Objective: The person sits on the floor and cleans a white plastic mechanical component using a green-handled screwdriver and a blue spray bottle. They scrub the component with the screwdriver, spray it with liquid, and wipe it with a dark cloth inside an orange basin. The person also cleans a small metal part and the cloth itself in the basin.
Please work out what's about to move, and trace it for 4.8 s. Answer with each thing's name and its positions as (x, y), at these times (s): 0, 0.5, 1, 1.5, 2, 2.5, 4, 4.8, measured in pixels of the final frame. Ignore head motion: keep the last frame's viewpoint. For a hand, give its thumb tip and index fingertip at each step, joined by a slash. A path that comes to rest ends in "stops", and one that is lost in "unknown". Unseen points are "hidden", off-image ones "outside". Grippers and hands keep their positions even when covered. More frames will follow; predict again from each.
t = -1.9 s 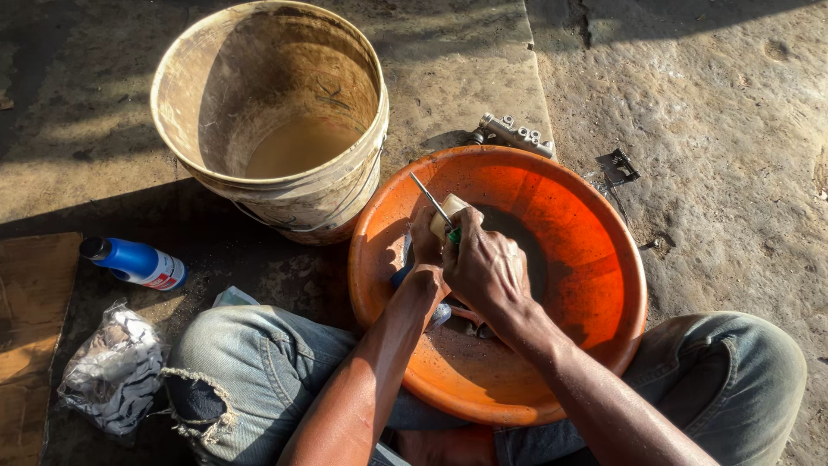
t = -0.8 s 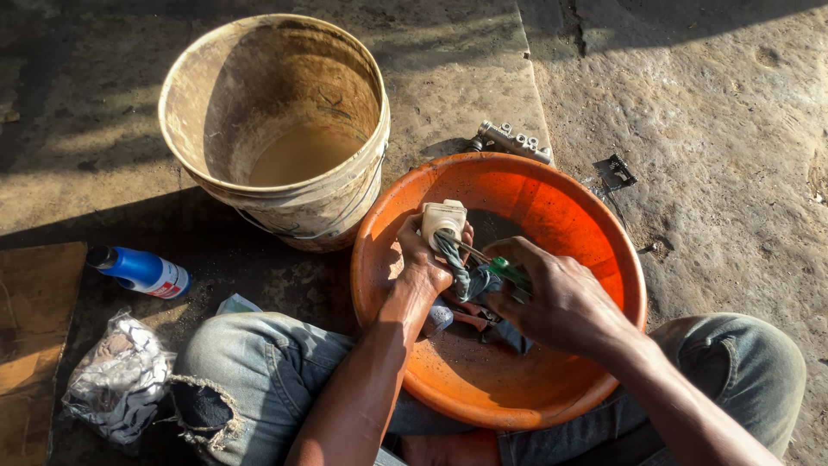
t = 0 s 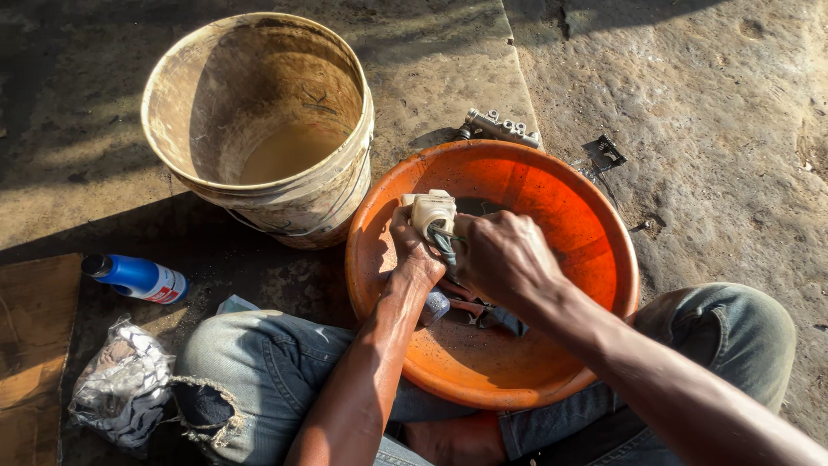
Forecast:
white plastic reservoir: (432, 214) (452, 214) (438, 212) (447, 212) (443, 214) (447, 216) (448, 213) (438, 216)
green-handled screwdriver: (455, 239) (464, 243) (473, 247) hidden hidden hidden hidden (475, 249)
dark blue-grey cloth: (446, 252) (503, 318) (458, 264) (503, 321) (449, 243) hidden hidden (458, 265)
left hand: (416, 204)/(438, 201) (428, 208)/(449, 205) (417, 202)/(450, 196) (430, 205)/(449, 202) (425, 207)/(450, 201) (422, 207)/(451, 203) (433, 212)/(440, 212) (419, 206)/(446, 200)
right hand: (464, 239)/(468, 251) (464, 253)/(468, 242) (483, 251)/(482, 256) (467, 238)/(471, 240) (458, 250)/(467, 239) (458, 251)/(469, 246) (452, 254)/(456, 245) (475, 253)/(480, 253)

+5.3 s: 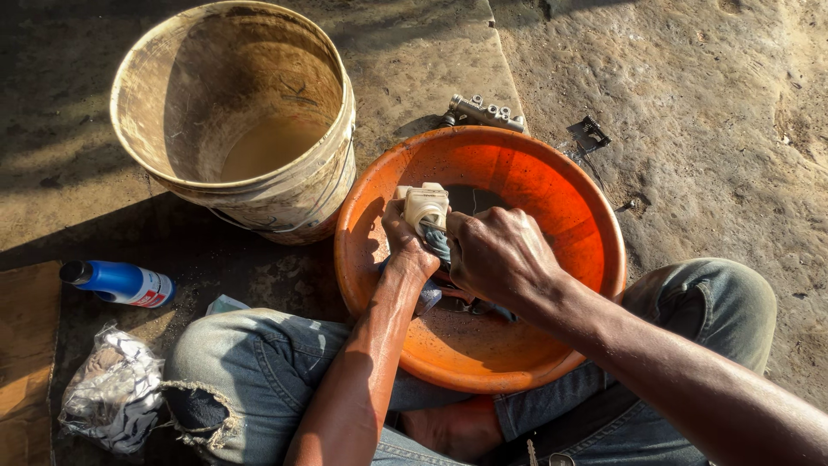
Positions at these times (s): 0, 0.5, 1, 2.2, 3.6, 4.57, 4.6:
white plastic reservoir: (426, 207) (428, 208) (445, 207) (434, 211) (431, 210) (438, 212) (439, 212)
dark blue-grey cloth: (439, 249) (464, 273) (485, 308) (463, 284) (457, 275) (460, 298) (462, 299)
left hand: (406, 198)/(428, 191) (408, 196)/(433, 190) (427, 205)/(440, 204) (418, 203)/(439, 201) (413, 192)/(436, 195) (419, 202)/(434, 202) (419, 203)/(435, 202)
right hand: (458, 243)/(452, 234) (468, 233)/(475, 238) (442, 234)/(454, 236) (468, 232)/(468, 240) (479, 236)/(481, 242) (445, 245)/(453, 234) (447, 242)/(454, 234)

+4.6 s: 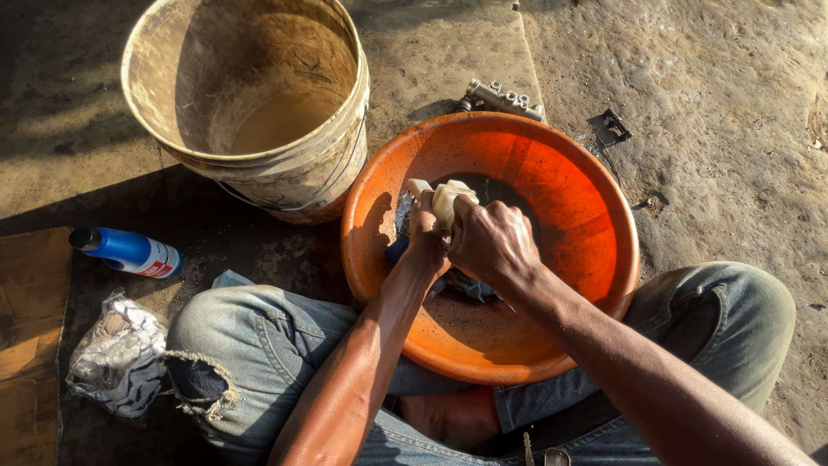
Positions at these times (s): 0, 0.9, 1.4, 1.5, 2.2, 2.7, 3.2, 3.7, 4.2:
white plastic reservoir: (449, 199) (449, 207) (447, 216) (456, 217) (454, 200) (447, 215) (448, 217) (448, 214) (451, 204)
green-handled screwdriver: hidden hidden (488, 239) (484, 240) (490, 247) (494, 254) (498, 261) (495, 237) (503, 233)
dark blue-grey cloth: (468, 286) (468, 279) (473, 260) (469, 263) (474, 260) (481, 269) (473, 269) (487, 259) (483, 265)
left hand: (429, 189)/(445, 190) (431, 195)/(449, 198) (407, 170)/(400, 180) (421, 170)/(411, 178) (389, 152)/(421, 165) (377, 158)/(404, 173) (387, 154)/(401, 168) (380, 147)/(412, 167) (387, 157)/(428, 162)
right hand: (455, 229)/(463, 220) (472, 232)/(473, 222) (490, 245)/(498, 234) (487, 248)/(497, 243) (484, 233)/(470, 242) (483, 243)/(492, 253) (495, 244)/(500, 257) (489, 236)/(500, 250) (492, 236)/(505, 245)

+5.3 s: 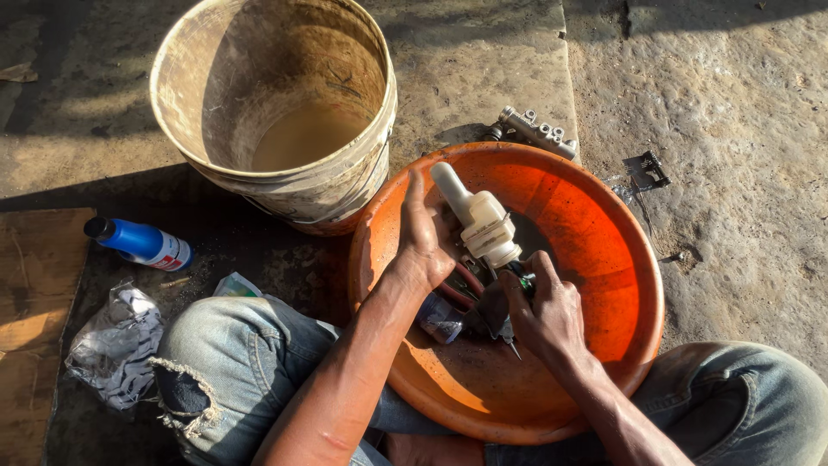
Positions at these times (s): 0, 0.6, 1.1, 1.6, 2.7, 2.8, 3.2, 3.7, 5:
white plastic reservoir: (481, 221) (481, 199) (473, 211) (471, 216) (444, 194) (440, 193) (443, 188) (446, 189) (462, 211)
green-handled screwdriver: (519, 274) (515, 262) (493, 264) (490, 272) (539, 314) (540, 334) (565, 283) (559, 270) (554, 259)
dark blue-grey cloth: (493, 307) (466, 296) (464, 299) (468, 303) (499, 295) (493, 320) (537, 290) (514, 258) (507, 258)
left hand: (416, 179)/(468, 198) (455, 199)/(466, 182) (493, 210)/(492, 210) (469, 208)/(476, 200) (446, 178)/(449, 178) (442, 174)/(444, 174) (426, 158)/(442, 164) (421, 159)/(449, 169) (439, 167)/(477, 196)
right hand: (508, 278)/(524, 278) (524, 253)/(519, 276) (500, 265)/(496, 283) (508, 269)/(499, 294) (545, 318)/(534, 322) (543, 335)/(537, 333) (573, 295)/(575, 278) (559, 282)/(574, 264) (560, 264)/(573, 246)

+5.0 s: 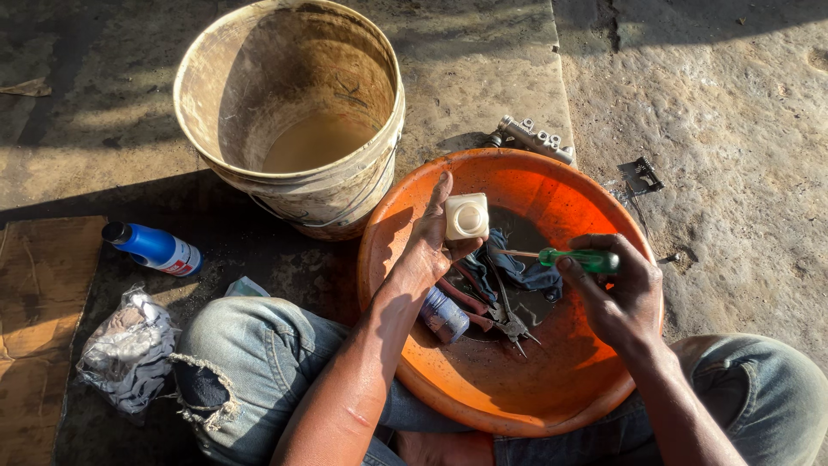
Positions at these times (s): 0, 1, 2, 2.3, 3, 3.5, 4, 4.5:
white plastic reservoir: (466, 216) (442, 224) (446, 230) (442, 235) (441, 227) (443, 236) (446, 232) (455, 221)
green-handled screwdriver: (556, 258) (544, 292) stops
open-topped blue bottle: (441, 313) (426, 311) (425, 114) (293, 125) (314, 171) (334, 180) (300, 168) (254, 150)
left hand: (444, 173)/(479, 202) (437, 185)/(445, 194) (468, 198)/(455, 204) (461, 200)/(466, 210) (453, 187)/(439, 185) (458, 195)/(454, 184) (465, 187)/(472, 186) (453, 168)/(464, 183)
right hand: (562, 262)/(573, 246) (433, 347)/(457, 303) (460, 148)/(483, 36) (343, 155)/(321, 108) (361, 176)/(330, 176) (361, 194)/(353, 198) (330, 212)/(341, 208) (308, 162)/(300, 157)

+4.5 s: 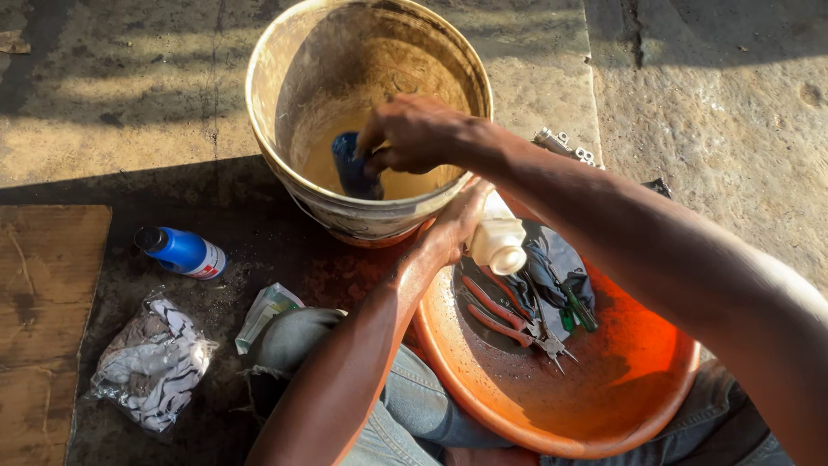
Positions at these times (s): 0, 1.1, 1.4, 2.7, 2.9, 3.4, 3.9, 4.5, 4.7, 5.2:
white plastic reservoir: (498, 237) (515, 270) (526, 275) (515, 247) (507, 267) (490, 275) (515, 251) (534, 240) (530, 236) (557, 244)
open-topped blue bottle: (356, 166) (658, 349) (643, 351) (643, 338) (643, 294) (605, 269) (611, 288) (672, 302) (679, 281) (689, 294)
left hand: (507, 186)/(506, 199) (528, 240)/(532, 254) (520, 237)/(528, 248) (503, 224)/(517, 234) (499, 231)/(510, 246) (495, 249)/(497, 261) (533, 265)/(505, 235) (551, 255)/(534, 219) (552, 248)/(534, 216) (586, 257)/(555, 196)
right hand: (369, 170)/(358, 163) (622, 318)/(613, 304) (617, 329)/(626, 318) (603, 318)/(631, 308) (645, 292)/(656, 277) (608, 275)/(614, 271) (610, 279)/(622, 278) (607, 277)/(658, 271) (607, 264)/(653, 252) (629, 276)/(665, 276)

